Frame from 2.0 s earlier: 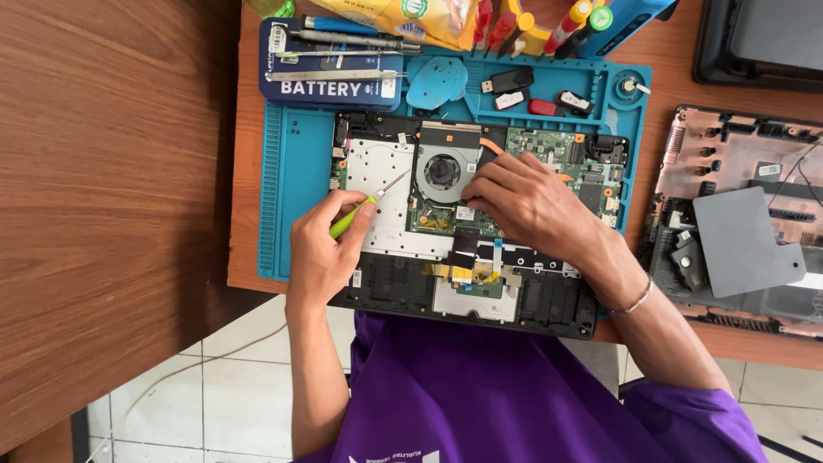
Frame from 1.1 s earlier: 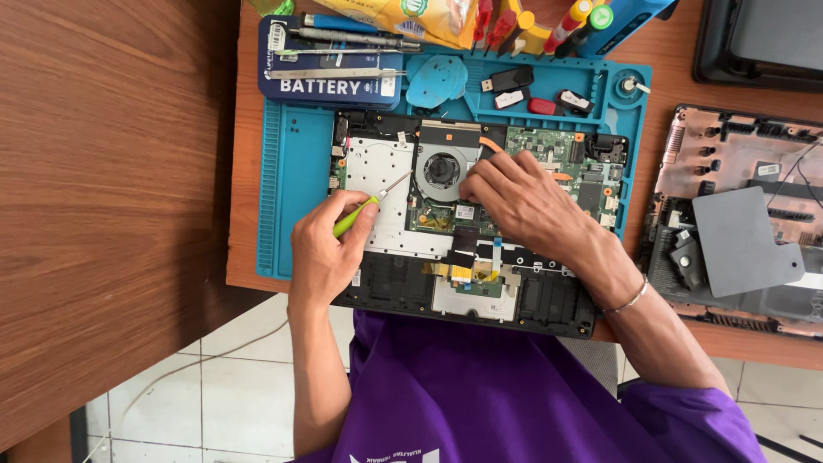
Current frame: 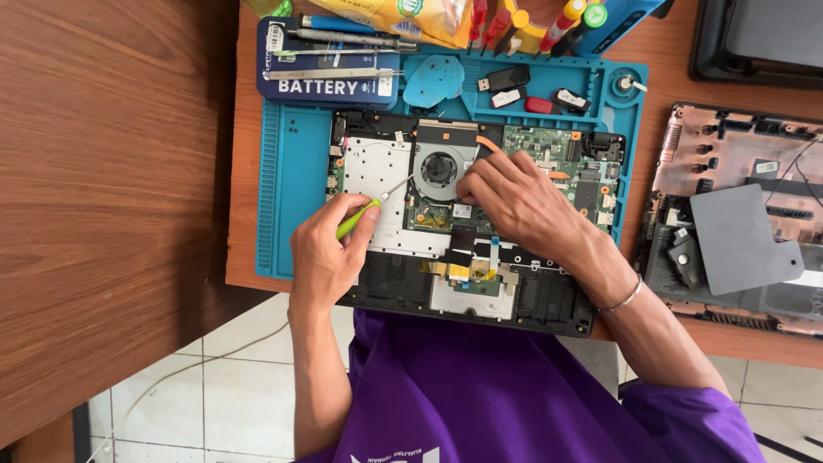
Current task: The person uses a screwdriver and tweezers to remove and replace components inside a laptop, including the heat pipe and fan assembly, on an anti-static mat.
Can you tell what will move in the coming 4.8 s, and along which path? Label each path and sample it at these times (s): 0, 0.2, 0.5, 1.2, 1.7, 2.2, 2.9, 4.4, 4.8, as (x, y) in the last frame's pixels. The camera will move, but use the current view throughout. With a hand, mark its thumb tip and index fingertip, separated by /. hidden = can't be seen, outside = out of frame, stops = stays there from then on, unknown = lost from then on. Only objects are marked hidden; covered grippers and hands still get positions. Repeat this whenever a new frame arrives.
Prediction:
green-handled screwdriver: (370, 207) (373, 208) (401, 211) (359, 208) (269, 192) hidden hidden (353, 193) (401, 209)
left hand: (377, 207)/(369, 204) (379, 208)/(369, 206) (404, 217)/(395, 210) (364, 209)/(355, 203) (275, 198)/(261, 195) (277, 200)/(274, 158) (281, 208)/(276, 140) (361, 199)/(361, 189) (417, 211)/(419, 180)
right hand: (482, 197)/(473, 193) (481, 196)/(473, 192) (477, 198)/(472, 190) (492, 189)/(480, 174) (479, 194)/(470, 178) (477, 196)/(470, 182) (479, 196)/(472, 183) (478, 201)/(481, 174) (486, 206)/(476, 182)

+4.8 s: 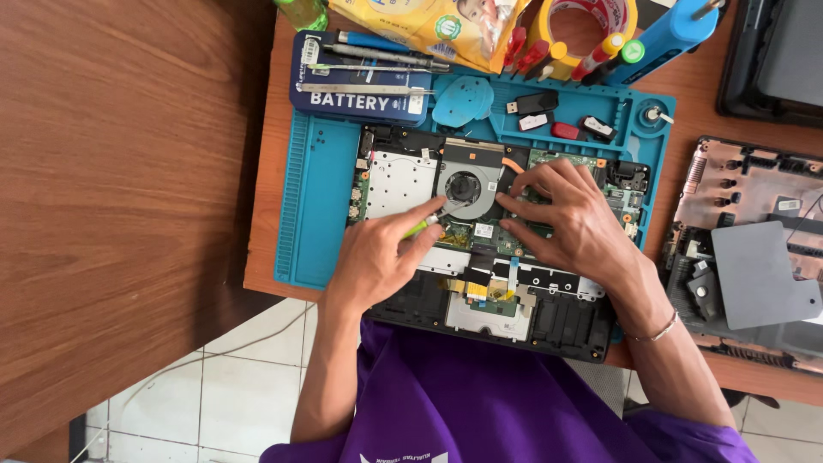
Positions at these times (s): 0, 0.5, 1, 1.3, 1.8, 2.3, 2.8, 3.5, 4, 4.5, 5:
green-handled screwdriver: (423, 224) (401, 181) (419, 182) (417, 186) (411, 176) (428, 139) (417, 137) (406, 202) (392, 226) (399, 225) (491, 206)
copper heat pipe with black heatsink: (512, 165) (512, 165) (512, 165) (508, 166) (511, 164) (512, 170) (509, 181) (501, 227) (496, 242) (501, 244) (588, 244)
left hand: (440, 226)/(441, 196) (401, 188)/(402, 184) (422, 191)/(419, 178) (423, 193)/(420, 180) (423, 185)/(417, 165) (452, 149)/(436, 143) (439, 147)/(432, 150) (431, 202)/(428, 190) (418, 224)/(414, 210) (425, 226)/(422, 210) (518, 227)/(521, 192)
right hand: (506, 225)/(498, 201) (504, 227)/(492, 197) (517, 188)/(521, 162) (511, 179)/(520, 165) (516, 179)/(522, 165) (519, 182)/(525, 174) (611, 164)/(605, 151) (603, 245)/(566, 244) (560, 274)/(565, 230) (561, 282)/(574, 230) (633, 284)/(664, 237)

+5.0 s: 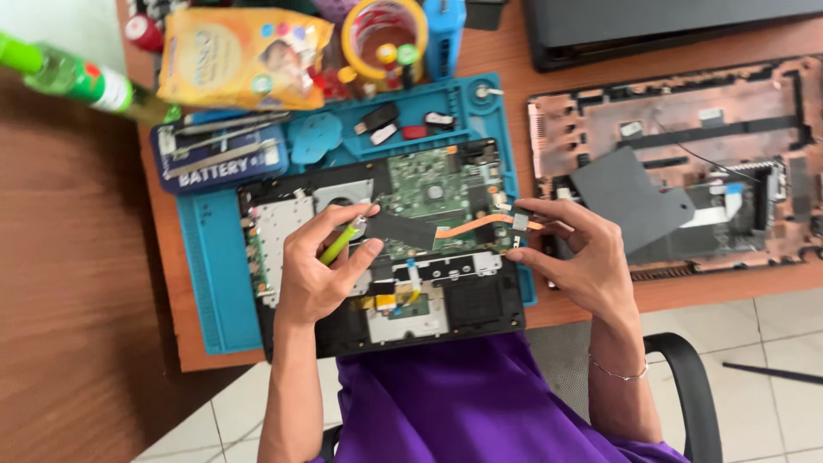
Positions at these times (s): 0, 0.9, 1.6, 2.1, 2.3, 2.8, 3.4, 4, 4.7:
green-handled screwdriver: (348, 233) (561, 144) (503, 149) (333, 218) (314, 234) (263, 229) (268, 228) hidden hidden
copper heat pipe with black heatsink: (454, 231) (634, 157) (634, 153) (625, 152) stops
left hand: (380, 241)/(372, 211) (563, 171)/(562, 144) (510, 160)/(505, 146) (336, 220)/(336, 205) (315, 238)/(316, 221) (262, 243)/(262, 229) (263, 233)/(264, 228) (300, 207)/(295, 213) (315, 205)/(312, 204)
right hand: (507, 252)/(516, 202) (681, 180)/(717, 135) (684, 167)/(722, 116) (505, 198)/(501, 140) (451, 217)/(436, 160) (354, 251)/(344, 187) stops

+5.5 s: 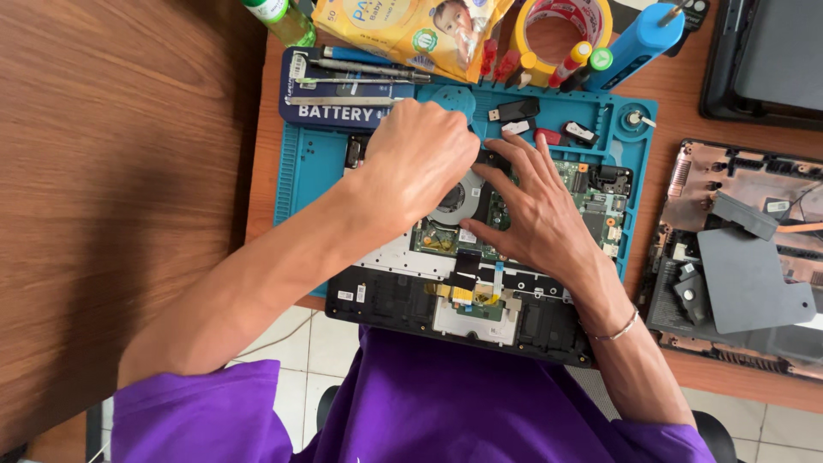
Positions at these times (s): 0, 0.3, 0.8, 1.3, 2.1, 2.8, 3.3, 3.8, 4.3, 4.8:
left hand: (430, 167)/(431, 163) (443, 161)/(439, 160) (429, 159)/(429, 158) (445, 156)/(439, 155) (428, 164)/(426, 166) (427, 166)/(427, 165) (424, 176)/(428, 172) (422, 173)/(428, 165) (420, 172)/(421, 171) (406, 173)/(394, 161)

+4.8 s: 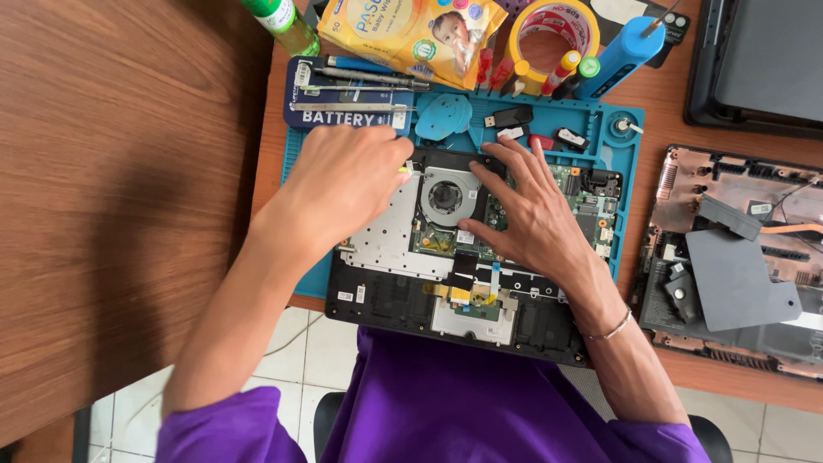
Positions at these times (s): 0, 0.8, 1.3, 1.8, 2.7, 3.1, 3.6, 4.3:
green-handled screwdriver: (405, 170) (369, 205) (278, 231) (284, 234) (395, 215) (405, 215) (405, 213) (398, 220)
left hand: (404, 176)/(392, 164) (371, 209)/(358, 201) (283, 230)/(278, 233) (287, 231)/(285, 236) (397, 217)/(401, 208) (404, 215)/(410, 213) (403, 214)/(413, 210) (397, 222)/(403, 221)
right hand: (461, 227)/(472, 168) (464, 208)/(452, 198) (330, 175)/(329, 169) (308, 170)/(303, 163) (494, 226)/(507, 174) (493, 232)/(507, 174) (486, 227)/(506, 171) (480, 220)/(490, 172)

